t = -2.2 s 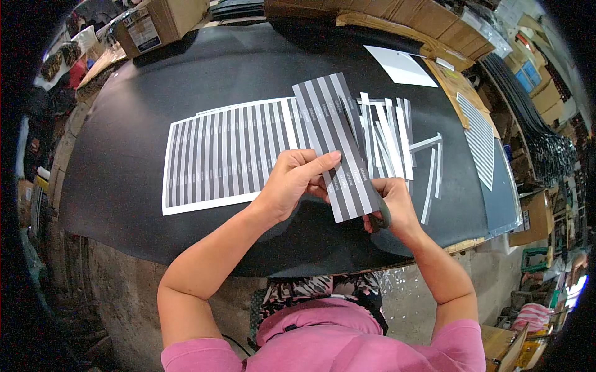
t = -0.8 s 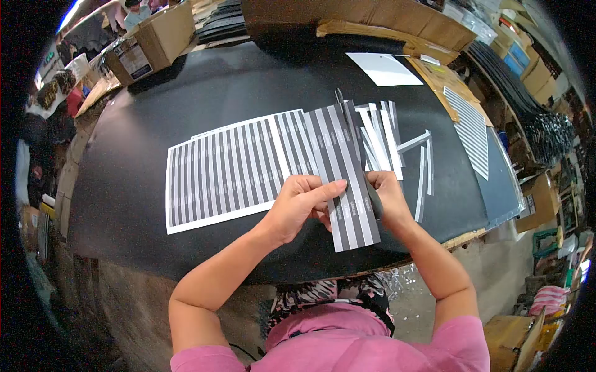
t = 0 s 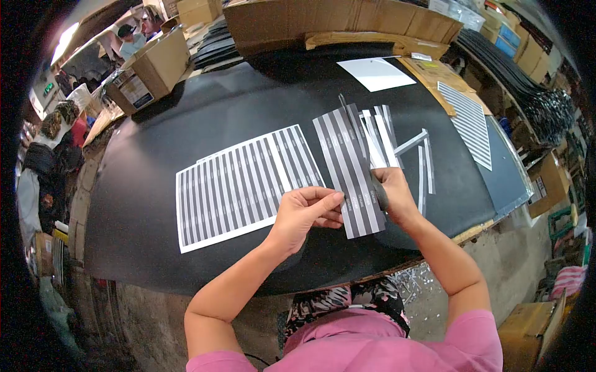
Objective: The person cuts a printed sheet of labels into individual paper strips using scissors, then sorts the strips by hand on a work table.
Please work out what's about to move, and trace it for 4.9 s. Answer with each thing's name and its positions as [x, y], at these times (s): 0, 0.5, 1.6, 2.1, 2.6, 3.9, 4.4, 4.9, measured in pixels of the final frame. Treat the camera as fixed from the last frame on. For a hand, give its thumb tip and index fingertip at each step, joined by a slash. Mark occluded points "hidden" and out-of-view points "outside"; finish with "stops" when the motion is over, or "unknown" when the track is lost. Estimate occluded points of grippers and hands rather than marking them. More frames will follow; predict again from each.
black-handled scissors: [363, 153] [360, 156] hidden [342, 204] [340, 202] [342, 199] [344, 187] [344, 188]
grey striped label sheet piece: [349, 171] [346, 173] [278, 137] [276, 136] [278, 138] [283, 142] [299, 144] [301, 150]
left hand: [337, 193]/[339, 200] [335, 196]/[335, 201] [274, 157]/[279, 161] [274, 156]/[277, 161] [277, 157]/[281, 163] [281, 159]/[285, 165] [299, 167]/[302, 173] [299, 167]/[302, 174]

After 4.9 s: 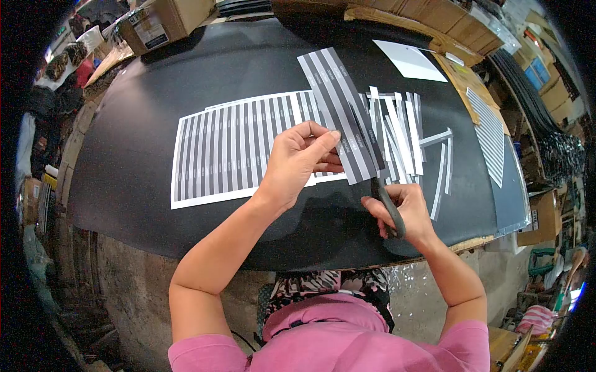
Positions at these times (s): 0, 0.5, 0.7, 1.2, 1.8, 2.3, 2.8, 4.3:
black-handled scissors: [374, 167] [375, 173] [381, 172] [406, 184] [409, 182] [406, 183] [405, 177] [407, 172]
grey striped label sheet piece: [342, 114] [346, 115] [357, 117] [389, 131] [388, 136] [386, 138] [393, 158] [400, 170]
left hand: [336, 133]/[335, 141] [337, 134]/[338, 142] [335, 125]/[337, 133] [380, 122]/[371, 129] [380, 129]/[372, 138] [378, 129]/[371, 137] [387, 149]/[376, 156] [394, 159]/[381, 168]
right hand: [365, 200]/[377, 216] [366, 201]/[376, 218] [374, 204]/[385, 220] [393, 212]/[397, 223] [393, 212]/[400, 225] [393, 211]/[401, 225] [396, 212]/[400, 219] [392, 196]/[390, 198]

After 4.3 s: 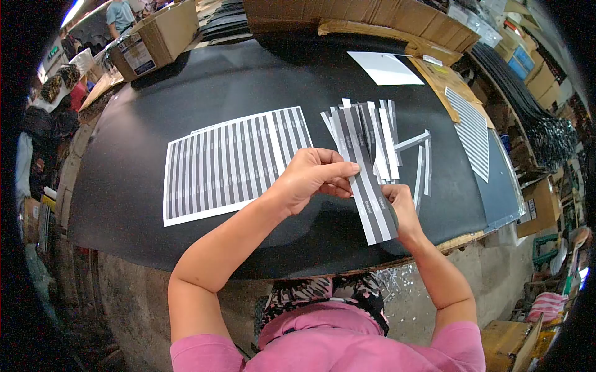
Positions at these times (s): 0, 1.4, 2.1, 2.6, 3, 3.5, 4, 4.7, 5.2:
black-handled scissors: [376, 177] [374, 175] [385, 167] [392, 152] [370, 193] [360, 193] [354, 186] stops
grey striped label sheet piece: [363, 175] [362, 174] [347, 166] [354, 152] [306, 98] [308, 95] [317, 107] stops
left hand: [356, 165]/[345, 175] [355, 165]/[345, 172] [345, 159]/[341, 165] [352, 175]/[353, 179] [310, 121]/[314, 123] [313, 121]/[317, 128] [317, 127]/[322, 135] stops
right hand: [362, 201]/[363, 203] [363, 200]/[365, 207] [375, 185]/[377, 182] [375, 172]/[381, 171] [356, 218]/[365, 218] [349, 228]/[363, 229] [342, 219]/[355, 225] [342, 217]/[360, 227] [342, 214]/[364, 229]

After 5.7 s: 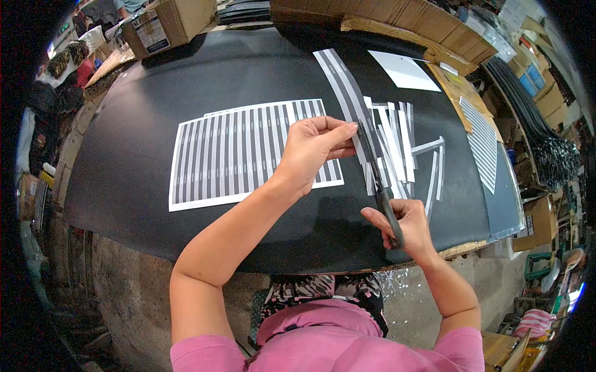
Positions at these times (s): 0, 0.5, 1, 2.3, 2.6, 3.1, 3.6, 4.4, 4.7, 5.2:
grey striped label sheet piece: [351, 104] [364, 118] [363, 118] [363, 132] [363, 132] [363, 134] stops
left hand: [351, 124]/[354, 131] [365, 139]/[364, 146] [363, 139]/[363, 145] [353, 129]/[353, 135] [354, 130]/[354, 135] [356, 132]/[355, 137] [350, 123]/[350, 130] [358, 132]/[355, 139] stops
right hand: [366, 212]/[385, 230] [367, 204]/[378, 219] [365, 202]/[377, 219] [367, 203]/[378, 218] [368, 203]/[379, 218] [369, 203]/[379, 218] [372, 205]/[382, 219] [365, 202]/[375, 216] stops

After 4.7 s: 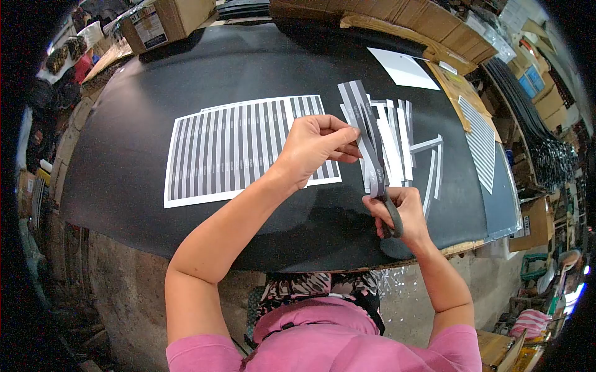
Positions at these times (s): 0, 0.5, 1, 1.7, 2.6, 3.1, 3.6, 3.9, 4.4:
black-handled scissors: [378, 173] [378, 173] [374, 177] [377, 171] [376, 164] [375, 164] [407, 176] [344, 234] [320, 222]
grey striped label sheet piece: [364, 137] [364, 135] [360, 140] [365, 146] [366, 149] [365, 149] [338, 136] [343, 140] [353, 136]
left hand: [357, 130]/[355, 136] [356, 129]/[355, 136] [344, 114]/[344, 119] [351, 127]/[349, 133] [357, 136]/[354, 140] [357, 135]/[354, 140] [319, 111]/[320, 116] [322, 117]/[322, 119] [331, 118]/[331, 117]
right hand: [364, 199]/[373, 214] [365, 199]/[375, 215] [364, 206]/[371, 217] [363, 199]/[375, 213] [363, 196]/[374, 206] [363, 196]/[374, 207] [393, 206]/[404, 206] [369, 251]/[385, 236] [358, 249]/[368, 226]

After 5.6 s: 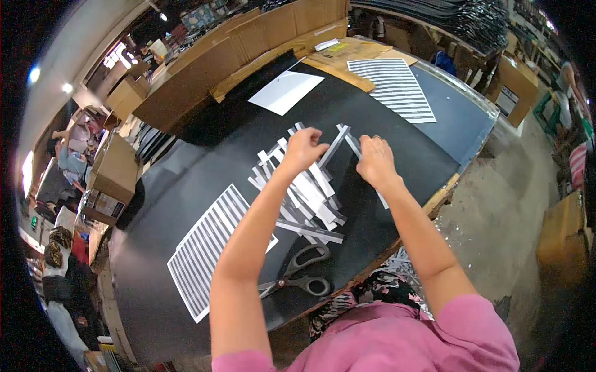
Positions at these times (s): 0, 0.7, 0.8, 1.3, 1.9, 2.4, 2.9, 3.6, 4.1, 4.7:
grey paper strip: [332, 148] [331, 143] [327, 137] [364, 143] [391, 130] [402, 162] [362, 168] [386, 201] [369, 192] hidden
grey paper strip: [358, 151] [356, 151] [358, 142] [366, 137] [394, 146] [417, 173] [367, 172] [383, 209] [375, 203] hidden
grey paper strip: [378, 191] [378, 191] [378, 191] [378, 191] [378, 191] [374, 183] [378, 151] [384, 163] [388, 162] [358, 163]
left hand: [328, 149]/[317, 136] [340, 132]/[334, 129] [334, 119]/[330, 119] [347, 117]/[355, 121] [362, 147]/[367, 134] [357, 181]/[364, 169] [369, 151]/[371, 147] [368, 173]/[369, 164] [366, 160]/[371, 155] [352, 161]/[354, 152]
right hand: [365, 161]/[365, 146] [361, 149]/[362, 137] [366, 144]/[365, 129] [368, 144]/[370, 127] [395, 143]/[396, 129] [422, 177]/[420, 165] [389, 165]/[387, 165] [410, 191]/[409, 189] [402, 183]/[401, 181] [372, 164]/[367, 158]

